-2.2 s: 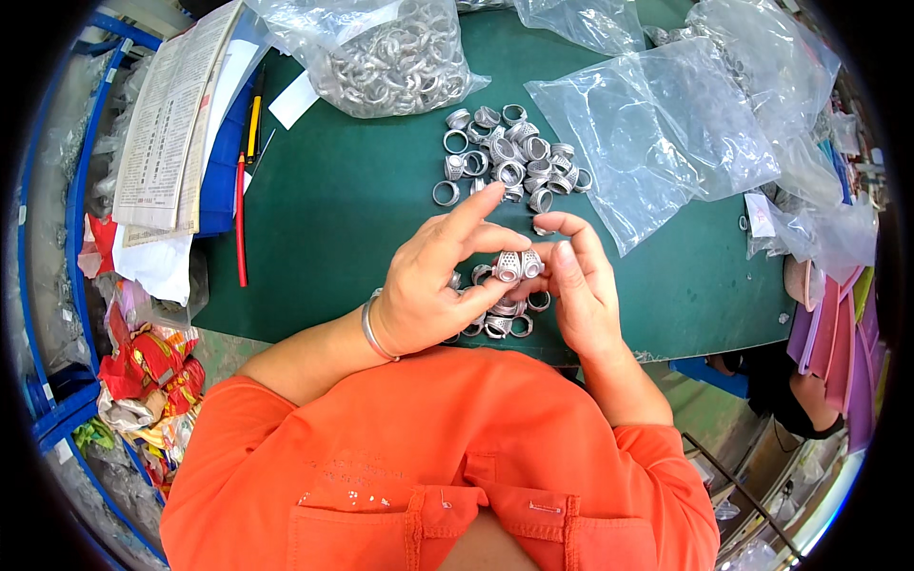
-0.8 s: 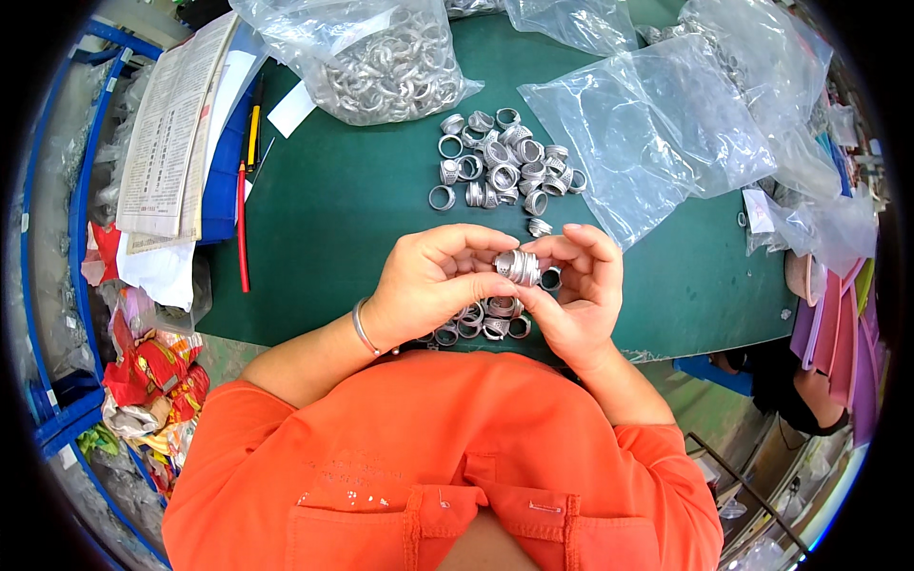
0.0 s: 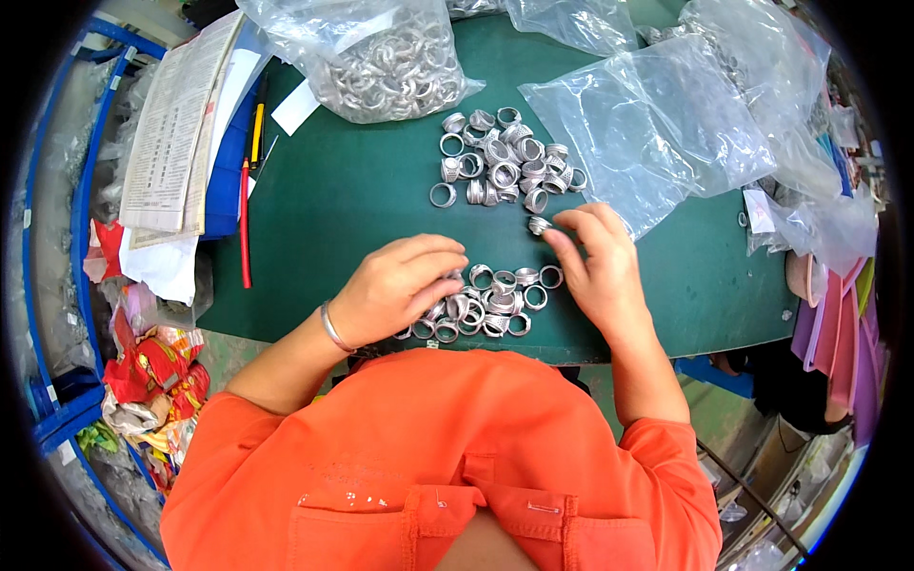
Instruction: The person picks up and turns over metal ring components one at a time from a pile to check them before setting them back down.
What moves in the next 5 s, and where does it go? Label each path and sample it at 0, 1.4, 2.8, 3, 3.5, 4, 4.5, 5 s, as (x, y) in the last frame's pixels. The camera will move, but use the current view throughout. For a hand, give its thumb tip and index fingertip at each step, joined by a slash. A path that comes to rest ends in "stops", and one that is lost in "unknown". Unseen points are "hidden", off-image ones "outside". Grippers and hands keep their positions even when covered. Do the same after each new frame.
silver patterned ring: hidden (501, 251) (489, 225) (486, 231) (466, 283) hidden hidden hidden
silver patterned ring: (538, 226) (518, 254) (511, 227) (506, 233) (493, 279) hidden hidden hidden
left hand: (453, 283)/(459, 263) (489, 246)/(495, 226) (477, 248)/(449, 160) (491, 256)/(463, 171) (460, 298)/(470, 275) (479, 294)/(481, 275) (462, 205)/(476, 181) (476, 207)/(479, 190)
right hand: (554, 236)/(565, 223) (510, 279)/(543, 221) (497, 244)/(546, 165) (494, 245)/(557, 166) (495, 296)/(498, 274) (543, 211)/(532, 192) (532, 219)/(539, 198) (532, 229)/(530, 206)

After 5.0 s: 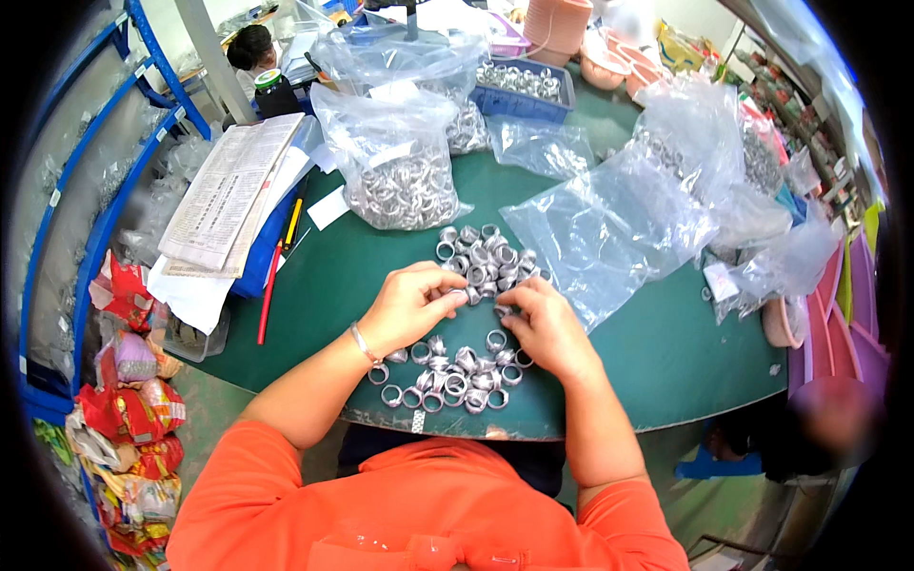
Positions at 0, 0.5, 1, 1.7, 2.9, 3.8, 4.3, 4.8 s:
silver patterned ring: (503, 310) (510, 318) (492, 305) (492, 304) (479, 304) stops
left hand: (461, 300)/(465, 288) (473, 302)/(476, 279) (473, 317)/(478, 286) (470, 310)/(476, 282) (473, 323)/(470, 293) (475, 323)/(469, 293) (473, 316)/(475, 293) (474, 326)/(482, 287)
right hand: (508, 321)/(506, 302) (512, 331)/(513, 307) (486, 323)/(499, 287) (484, 322)/(507, 276) (494, 311)/(483, 314) (488, 327)/(509, 279) stops

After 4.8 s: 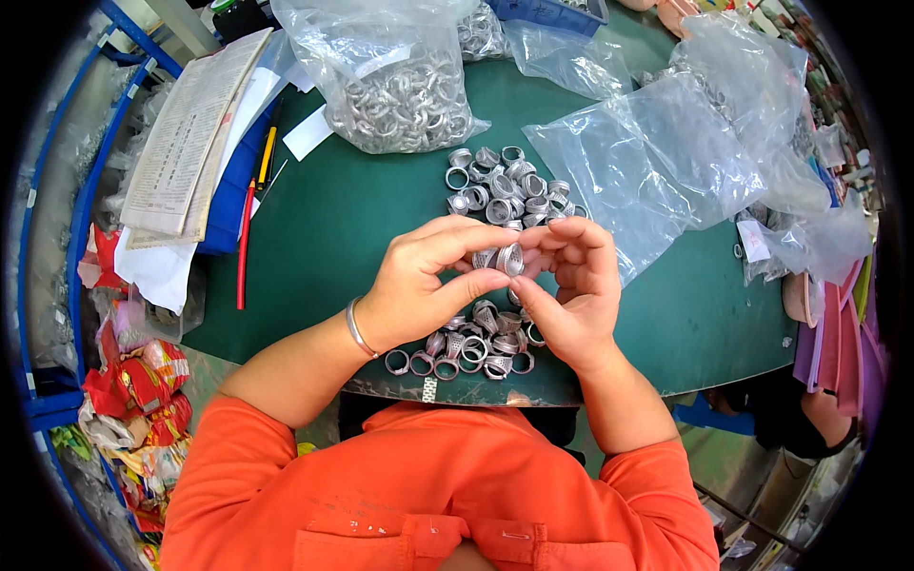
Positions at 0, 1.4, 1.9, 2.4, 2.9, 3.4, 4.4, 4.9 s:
left hand: (498, 280)/(509, 231) (493, 266)/(495, 222) (491, 265)/(491, 219) (491, 268)/(489, 231) (491, 271)/(489, 235) (491, 276)/(492, 240) (488, 274)/(486, 225) (492, 273)/(489, 232)
right hand: (512, 284)/(551, 222) (513, 273)/(511, 260) (511, 275)/(511, 259) (510, 277)/(511, 261) (510, 276)/(513, 261) (512, 279)/(512, 263) (509, 279)/(511, 269) (507, 277)/(507, 270)

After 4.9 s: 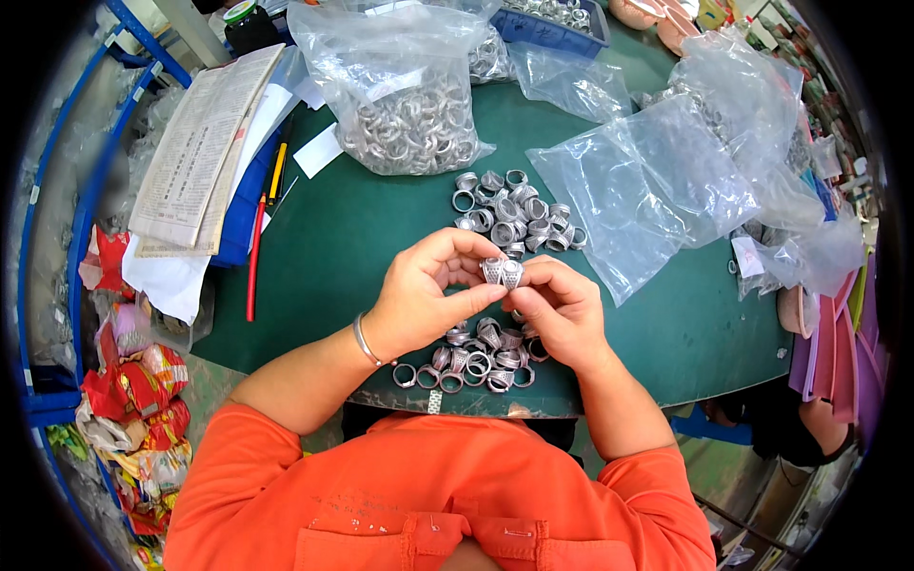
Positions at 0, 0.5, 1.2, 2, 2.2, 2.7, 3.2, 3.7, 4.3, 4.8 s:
silver patterned ring: (493, 271) (485, 255) (474, 239) (487, 249) (495, 262) (501, 265) (491, 265) (465, 303) stops
left hand: (497, 292)/(495, 254) (490, 276)/(484, 236) (483, 257)/(479, 229) (489, 276)/(471, 207) (490, 281)/(484, 215) (472, 254)/(472, 228) (490, 282)/(486, 251) (477, 286)/(487, 272) (483, 268)/(481, 257) (493, 280)/(492, 240)
right hand: (511, 296)/(511, 289) (519, 294)/(559, 245) (608, 21)/(610, 18) (521, 243)/(499, 256) (523, 249)/(495, 263) (506, 285)/(530, 241) (504, 284)/(515, 247) (517, 261)/(525, 249) (522, 264)/(535, 258) (510, 283)/(533, 237)

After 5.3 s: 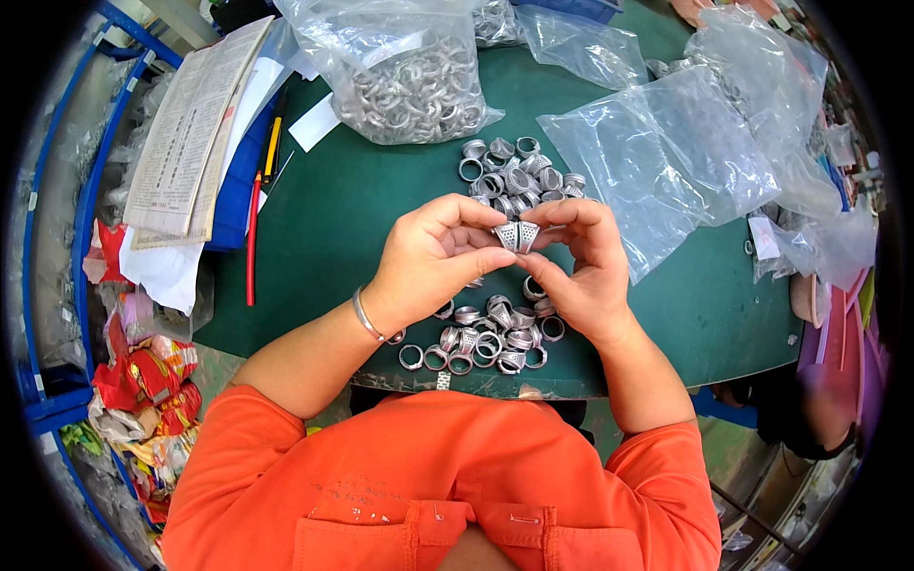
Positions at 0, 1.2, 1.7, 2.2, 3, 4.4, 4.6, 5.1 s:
silver patterned ring: (527, 236) (519, 241) (512, 238) (514, 242) (499, 281) stops
left hand: (504, 258)/(500, 218) (504, 249)/(496, 216) (502, 259)/(490, 189) (500, 252)/(501, 201) (498, 256)/(491, 212) (506, 266)/(504, 229) (491, 234)/(486, 201) (467, 215)/(471, 191)
right hand: (519, 257)/(544, 213) (514, 263)/(539, 215) (547, 226)/(535, 222) (520, 264)/(530, 235) (520, 254)/(516, 243) (517, 252)/(520, 245) (592, 46)/(591, 59) (596, 151)/(585, 140)

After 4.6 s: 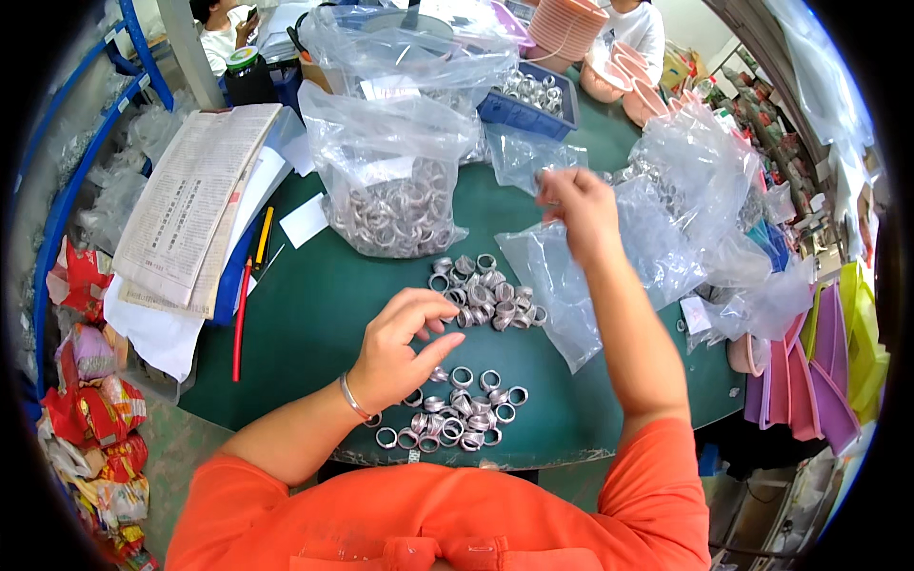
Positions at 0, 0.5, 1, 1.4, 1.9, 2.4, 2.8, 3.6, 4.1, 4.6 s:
silver patterned ring: hidden (444, 315) (441, 316) (454, 321) (465, 337) (466, 336) (463, 335) (465, 341) (466, 340) (461, 344)
silver patterned ring: (537, 315) (537, 315) (528, 314) (492, 324) (481, 335) (480, 337) (482, 338) (482, 342) stops
left hand: (455, 339)/(453, 313) (435, 322)/(440, 302) (436, 330)/(433, 317) (458, 337)/(457, 309) (468, 356)/(464, 323) (467, 353)/(464, 319) (463, 351)/(463, 319) (465, 356)/(471, 323) (464, 352)/(469, 312) (466, 359)/(464, 295)
right hand: (548, 175)/(545, 185) (543, 266)/(534, 256) (535, 321)/(540, 308) (487, 338)/(499, 307) (481, 352)/(486, 316) (480, 357)/(487, 322) (477, 358)/(489, 321) (477, 357)/(500, 320) (478, 353)/(499, 322) (474, 363)/(500, 311)

